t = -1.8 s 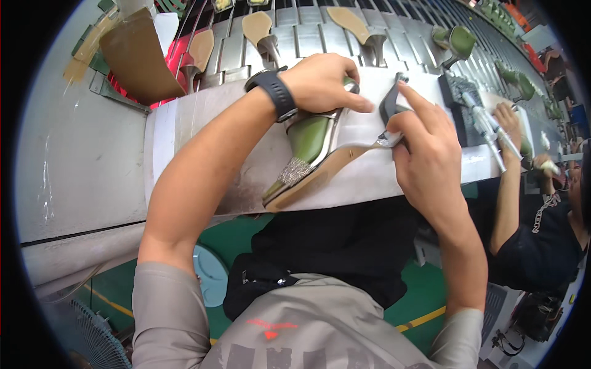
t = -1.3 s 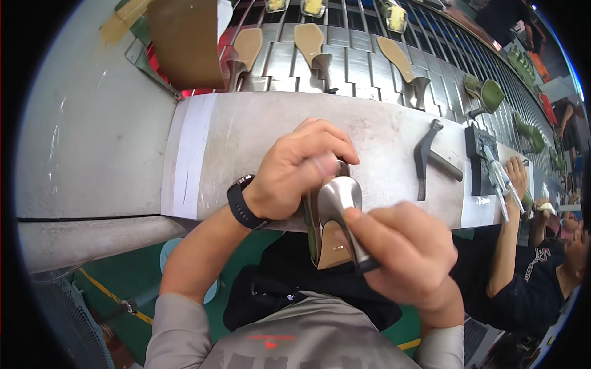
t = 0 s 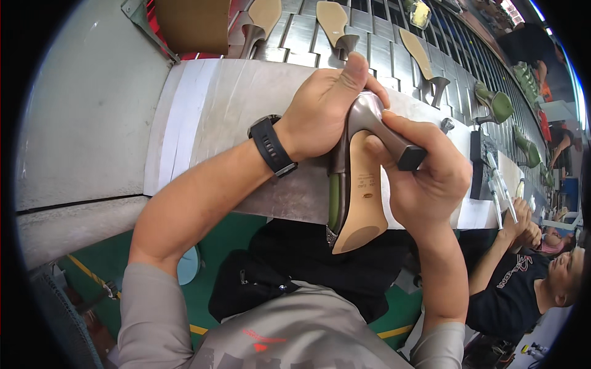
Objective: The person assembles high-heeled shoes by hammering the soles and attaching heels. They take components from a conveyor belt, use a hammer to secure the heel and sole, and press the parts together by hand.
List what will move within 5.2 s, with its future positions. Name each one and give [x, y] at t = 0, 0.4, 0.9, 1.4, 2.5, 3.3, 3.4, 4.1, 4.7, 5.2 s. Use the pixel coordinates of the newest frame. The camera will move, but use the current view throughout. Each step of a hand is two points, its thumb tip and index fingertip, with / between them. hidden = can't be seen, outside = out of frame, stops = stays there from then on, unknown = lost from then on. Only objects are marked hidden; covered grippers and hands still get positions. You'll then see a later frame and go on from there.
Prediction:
green-lasted shoe with silver high heel: [356, 175] [365, 179] [366, 180] [368, 183] [359, 186] [364, 177] [367, 177] [374, 171] [376, 169] [392, 171]
black cobbler's hammer: [447, 126] [447, 126] [447, 126] [447, 126] [447, 126] [447, 126] [447, 126] [447, 126] [447, 126] [467, 191]
left hand: [358, 49]/[385, 105] [393, 70]/[387, 109] [400, 70]/[397, 102] [403, 69]/[398, 102] [332, 218]/[343, 165] [345, 232]/[364, 175] [349, 231]/[363, 171] [359, 187]/[377, 135] [366, 191]/[387, 136] [395, 189]/[416, 120]
right hand: [368, 139]/[386, 116] [377, 134]/[399, 116] [372, 168]/[391, 181] [368, 147]/[388, 168] [375, 204]/[399, 153] [369, 201]/[387, 149] [369, 198]/[387, 146] [377, 192]/[391, 145] [386, 183]/[395, 136] [442, 177]/[445, 152]

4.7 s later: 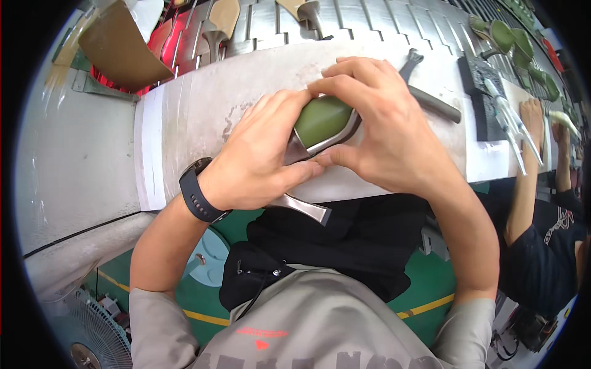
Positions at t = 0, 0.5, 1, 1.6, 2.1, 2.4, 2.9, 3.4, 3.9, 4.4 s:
green-lasted shoe with silver high heel: [314, 134] [339, 131] [344, 133] [345, 128] [343, 131] [314, 141] [336, 135] [319, 150] [320, 146] [360, 134]
black cobbler's hammer: [420, 88] [415, 126] [439, 137] [447, 88] [382, 211] [389, 208] [337, 227] [363, 221] [397, 199] [449, 146]
left hand: [310, 162]/[315, 92] [353, 151]/[352, 61] [348, 157]/[363, 60] [341, 164]/[356, 68] [339, 154]/[357, 59] [329, 132]/[332, 78] [348, 136]/[340, 108] [347, 115]/[341, 106] [344, 118]/[339, 91] [368, 153]/[360, 87]
right hand: [339, 146]/[325, 89] [426, 123]/[418, 90] [408, 128]/[402, 104] [406, 68]/[402, 60] [347, 186]/[360, 155] [354, 179]/[369, 146] [305, 221]/[311, 183] [339, 189]/[349, 162] [358, 180]/[369, 145] [414, 124]/[413, 109]

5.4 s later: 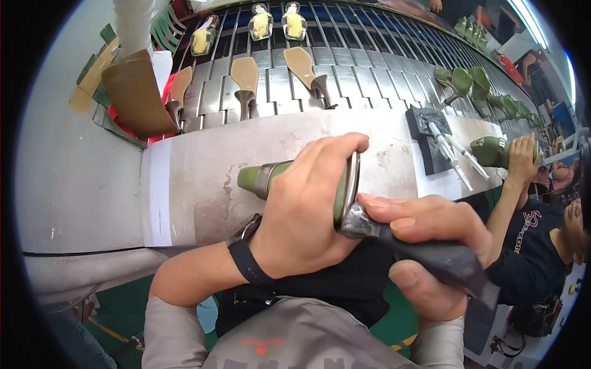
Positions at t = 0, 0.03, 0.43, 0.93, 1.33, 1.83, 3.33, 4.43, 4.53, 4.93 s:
green-lasted shoe with silver high heel: [282, 183] [281, 183] [280, 217] [273, 196] [267, 195] [271, 194] [281, 190] [277, 192] [275, 194] [283, 205]
black cobbler's hammer: [429, 256] [434, 254] [411, 229] [368, 245] [351, 235] [346, 288] [356, 153] [321, 148] [318, 147] [366, 156]
left hand: [358, 203]/[365, 133] [359, 206]/[365, 137] [340, 252]/[330, 190] [311, 241]/[292, 212] [292, 233]/[289, 216] [297, 228]/[296, 215] [286, 234]/[287, 185] [290, 237]/[278, 148] [286, 237]/[272, 146] [270, 239]/[307, 181]
right hand: [400, 280]/[410, 218] [395, 286]/[407, 221] [382, 246]/[377, 213] [344, 249]/[342, 230] [324, 249]/[323, 223] [318, 290]/[314, 271] [373, 111]/[356, 124] [305, 113]/[308, 132] [303, 114]/[305, 131] [367, 180]/[362, 161]

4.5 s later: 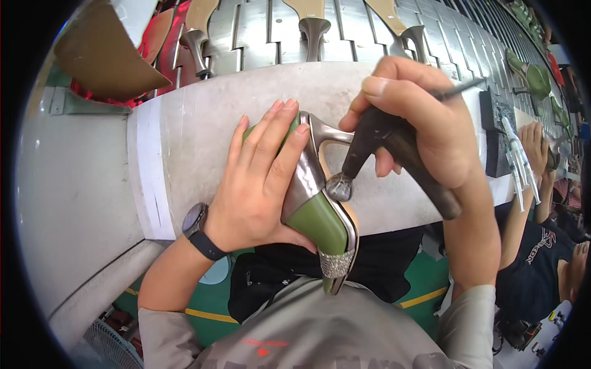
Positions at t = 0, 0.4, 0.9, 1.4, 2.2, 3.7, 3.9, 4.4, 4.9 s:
green-lasted shoe with silver high heel: [309, 194] [323, 216] [513, 92] [468, 24] [490, 36] stops
black cobbler's hammer: [388, 137] [438, 150] [446, 153] [453, 157] stops
green last with silver-strapped upper: hidden hidden outside outside outside [205, 180] [201, 188] [269, 227] [292, 217]
tan sole with silver heel: [397, 23] [397, 23] [397, 23] [397, 23] [421, 24] [376, 133] [355, 113] [357, 122] [371, 120]
left hand: [316, 238]/[309, 118] [293, 231]/[357, 177] [433, 209]/[429, 153] [331, 202]/[335, 188] outside [200, 210]/[164, 182] [197, 212]/[162, 186] [280, 280]/[290, 280] [296, 254]/[311, 251]
right hand: [374, 79]/[369, 104] [430, 180]/[434, 157] [440, 165]/[508, 123] [460, 37]/[479, 40] [430, 47]/[438, 32] [394, 135]/[381, 121] [343, 129]/[341, 156] [365, 126]/[366, 164] [374, 182]/[402, 149]

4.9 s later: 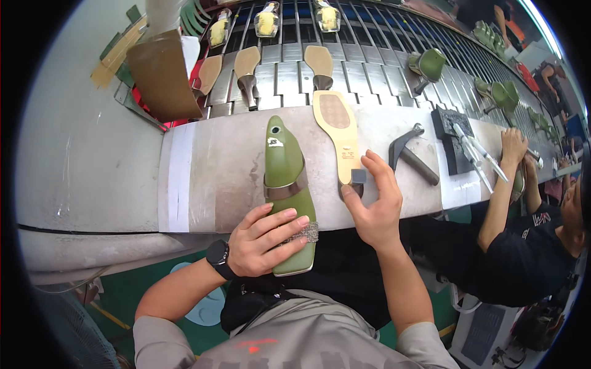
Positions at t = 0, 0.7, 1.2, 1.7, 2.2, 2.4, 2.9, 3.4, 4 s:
green last with silver-strapped upper: [286, 189] [212, 153] [267, 159] [281, 177] [277, 177] [264, 182] [250, 179] [197, 191] [196, 203]
tan sole with silver heel: [341, 138] [362, 208] [376, 190] [388, 151] [376, 136] [368, 132] [358, 128] [338, 220] [257, 254]
left hand: [291, 245]/[302, 236] [193, 105]/[228, 82] [219, 77]/[284, 76] [263, 113]/[299, 89] [286, 181]/[269, 119] [260, 167]/[267, 115] [237, 171]/[248, 128] [172, 122]/[228, 104] [216, 259]/[249, 166]
right hand: [349, 184]/[366, 156] [407, 257]/[389, 234] [369, 214]/[357, 204] [362, 181]/[361, 147] [308, 186]/[327, 138] [301, 181]/[321, 133] [287, 179]/[306, 130] [337, 239]/[315, 223] [273, 271]/[259, 263]

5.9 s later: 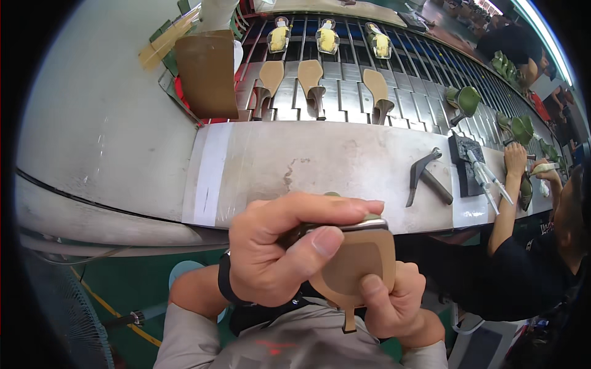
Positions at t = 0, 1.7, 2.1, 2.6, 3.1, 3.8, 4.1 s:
green last with silver-strapped upper: [346, 221] [290, 199] [284, 195] [299, 185] [383, 199] [343, 209] [354, 215]
tan sole with silver heel: [356, 268] [257, 222] [248, 212] [265, 205] [378, 227] [362, 225] [372, 229]
left hand: [330, 231]/[355, 206] [265, 172]/[243, 159] [246, 155]/[229, 149] [274, 142]/[259, 134] [318, 158]/[338, 163] [335, 144]/[359, 166] [333, 155]/[370, 176]
right hand: [357, 275]/[351, 291] [286, 253]/[306, 257] [279, 237]/[294, 237] [305, 223]/[326, 224] [449, 196]/[441, 175] [420, 305]/[440, 292] [383, 227]/[383, 198]

